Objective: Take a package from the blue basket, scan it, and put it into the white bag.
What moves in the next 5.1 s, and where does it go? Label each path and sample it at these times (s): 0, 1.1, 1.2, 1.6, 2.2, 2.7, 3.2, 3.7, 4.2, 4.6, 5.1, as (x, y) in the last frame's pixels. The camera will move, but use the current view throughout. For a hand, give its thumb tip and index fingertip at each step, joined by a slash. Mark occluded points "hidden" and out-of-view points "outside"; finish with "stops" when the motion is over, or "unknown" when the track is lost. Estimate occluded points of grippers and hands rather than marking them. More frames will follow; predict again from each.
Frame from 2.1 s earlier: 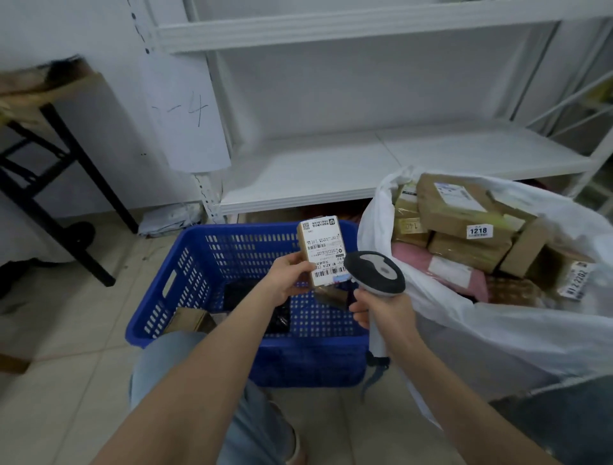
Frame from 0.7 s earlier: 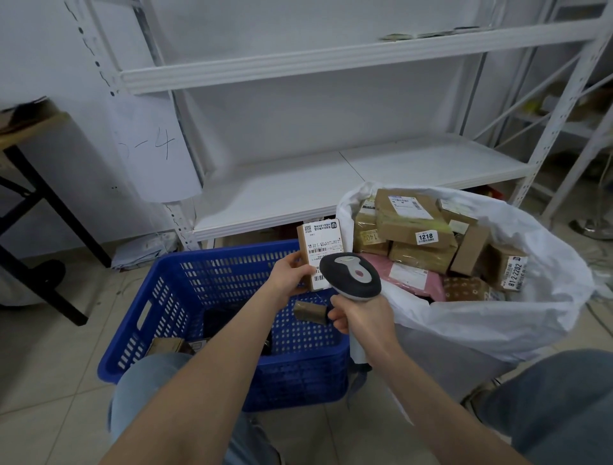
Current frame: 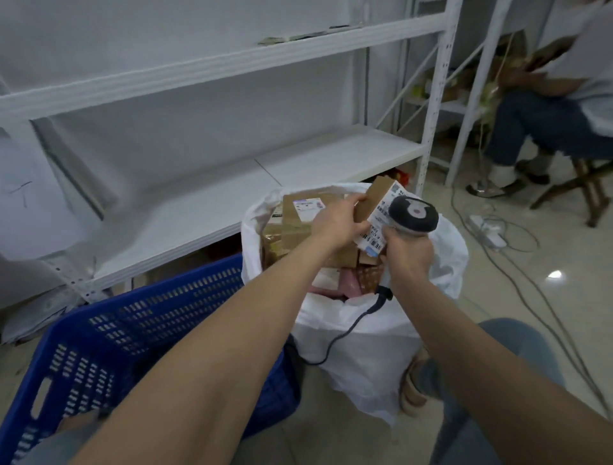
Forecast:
handheld barcode scanner: (410, 226) (392, 264) (389, 262) (377, 264) (320, 270) (196, 320) (205, 337) (210, 350) (221, 343) (218, 356) (223, 334)
small cardboard box with large white label: (379, 213) (406, 275) stops
flat white plastic mailer: hidden hidden hidden hidden hidden hidden (160, 425) (160, 425) (161, 422) (165, 429) (188, 346)
left hand: (368, 221)/(366, 193) (325, 292)/(325, 290) (326, 290)/(328, 288) (320, 294)/(323, 290) (241, 287)/(250, 285) (152, 359)/(158, 353) (154, 400)/(164, 398) (156, 416)/(163, 411) (150, 421)/(167, 404) (155, 429)/(163, 424) (176, 350)/(183, 351)
right hand: (382, 227)/(390, 227) (374, 277)/(384, 272) (372, 275)/(380, 271) (354, 285)/(365, 277) (298, 279)/(303, 284) (184, 332)/(186, 338) (193, 340)/(196, 345) (198, 351)/(199, 356) (208, 343)/(211, 348) (208, 357)/(207, 360) (205, 331)/(214, 335)

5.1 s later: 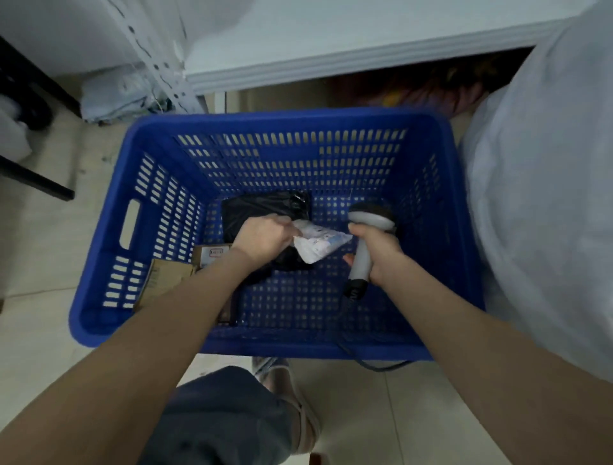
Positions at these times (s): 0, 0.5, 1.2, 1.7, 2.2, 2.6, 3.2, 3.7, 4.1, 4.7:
handheld barcode scanner: (367, 240) (433, 203) (589, 445) outside hidden hidden outside (350, 227) (339, 231) (346, 221)
flat white plastic mailer: (316, 241) (342, 235) (382, 269) (418, 264) outside outside outside stops
black plastic parcel: (263, 213) (263, 213) (263, 213) (263, 213) (263, 213) (263, 213) (263, 213) (263, 213) (265, 227) (274, 210)
left hand: (294, 234)/(299, 234) (294, 205)/(259, 158) (336, 291)/(333, 299) (377, 300)/(374, 300) outside outside (387, 226)/(407, 182) (269, 267)/(262, 245) (288, 268)/(286, 233) (273, 222)/(282, 213)
right hand: (343, 227)/(350, 234) (387, 249)/(390, 235) (513, 464)/outside outside unknown

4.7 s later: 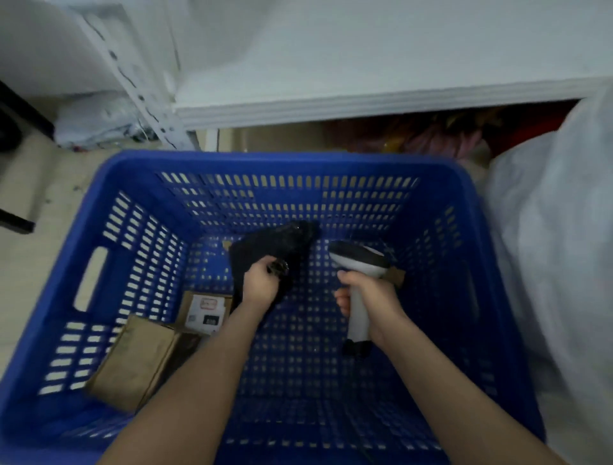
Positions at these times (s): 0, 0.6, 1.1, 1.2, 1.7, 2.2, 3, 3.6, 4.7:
handheld barcode scanner: (359, 283) (603, 354) outside outside hidden hidden hidden hidden hidden
black plastic parcel: (268, 255) hidden hidden hidden hidden hidden (432, 330) (397, 264) outside
left hand: (267, 273)/(278, 262) (212, 253)/(262, 271) (33, 303)/(136, 308) unknown
right hand: (336, 275)/(335, 283) (500, 374)/(522, 341) outside outside unknown

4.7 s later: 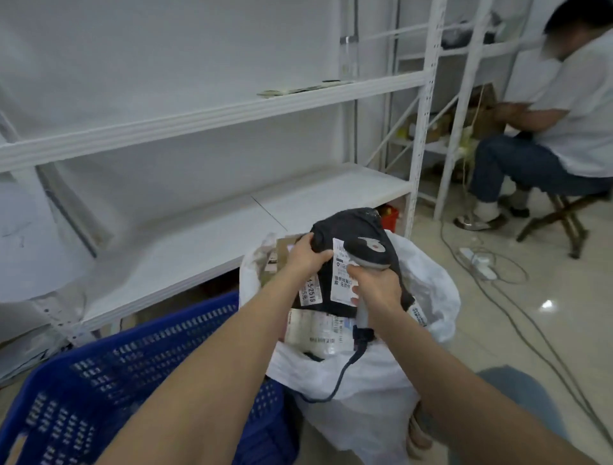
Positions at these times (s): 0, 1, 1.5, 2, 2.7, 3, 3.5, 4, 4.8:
handheld barcode scanner: (367, 268) (235, 329) (220, 363) (253, 385) (222, 365) (200, 346) (209, 334) (222, 358) (229, 394)
black plastic parcel: (347, 259) (373, 264) stops
small taped brown box: hidden (245, 372) (245, 372) (252, 372) (204, 358) (175, 355) (186, 328) (184, 320) (192, 314)
left hand: (333, 252)/(316, 235) (181, 358)/(168, 333) (178, 394)/(174, 375) (226, 376)/(225, 355) (181, 373)/(178, 366) (129, 361)/(143, 341) (136, 335)/(141, 328) (161, 347)/(164, 340) (170, 342)/(170, 333)
right hand: (344, 265)/(354, 270) (211, 335)/(217, 341) (205, 361)/(207, 369) (248, 372)/(244, 375) (213, 360)/(209, 366) (182, 339)/(189, 345) (186, 339)/(190, 340) (203, 371)/(204, 377) (213, 413)/(211, 421)

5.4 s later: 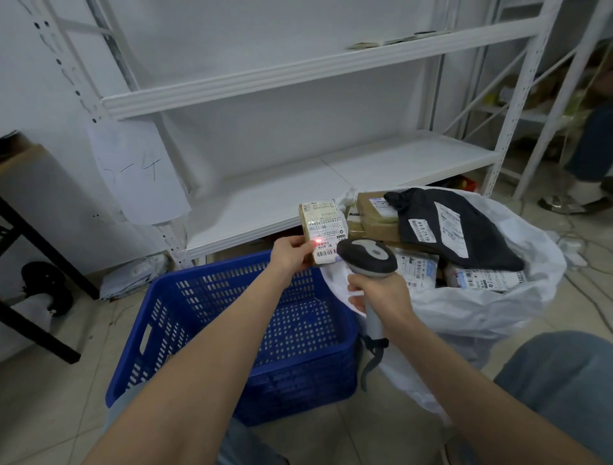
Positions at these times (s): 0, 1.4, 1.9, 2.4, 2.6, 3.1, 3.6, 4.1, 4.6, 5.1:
handheld barcode scanner: (369, 273) (299, 264) (246, 314) (236, 334) (243, 324) (294, 274) (307, 252) (325, 267) (328, 260) (331, 258)
small taped brown box: (325, 230) (402, 269) stops
brown cardboard box with 060 label and red sticker: (176, 366) (176, 366) (176, 366) (187, 369) (197, 365) (241, 286) (260, 291) (250, 261) (263, 251) (270, 252)
left hand: (314, 243)/(309, 240) (250, 282)/(252, 276) (204, 344)/(193, 337) (195, 362)/(170, 348) (207, 345)/(182, 343) (217, 287)/(214, 288) (246, 298)/(246, 309) (244, 268)/(237, 271) (251, 254)/(241, 253) (237, 222)/(216, 221)
right hand: (350, 280)/(354, 277) (278, 266)/(283, 272) (230, 309)/(235, 315) (224, 329)/(226, 335) (231, 319)/(232, 325) (275, 277)/(286, 280) (290, 263)/(291, 257) (302, 266)/(311, 265) (308, 264)/(315, 263) (311, 265)/(317, 261)

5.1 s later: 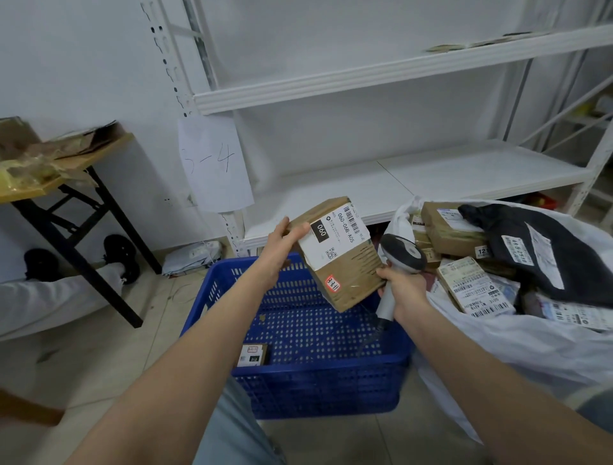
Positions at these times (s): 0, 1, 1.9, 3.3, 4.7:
handheld barcode scanner: (398, 267) (354, 308) (358, 311) outside (525, 237)
brown cardboard box with 060 label and red sticker: (340, 253) (319, 287) (325, 286) (568, 191) outside
left hand: (312, 220)/(287, 217) (307, 311)/(303, 303) (309, 308)/(305, 298) (552, 179)/(517, 189) (428, 239)/(442, 226)
right hand: (376, 271)/(383, 268) (333, 315)/(334, 324) (335, 320)/(336, 331) (584, 206)/(612, 208) (497, 232)/(502, 243)

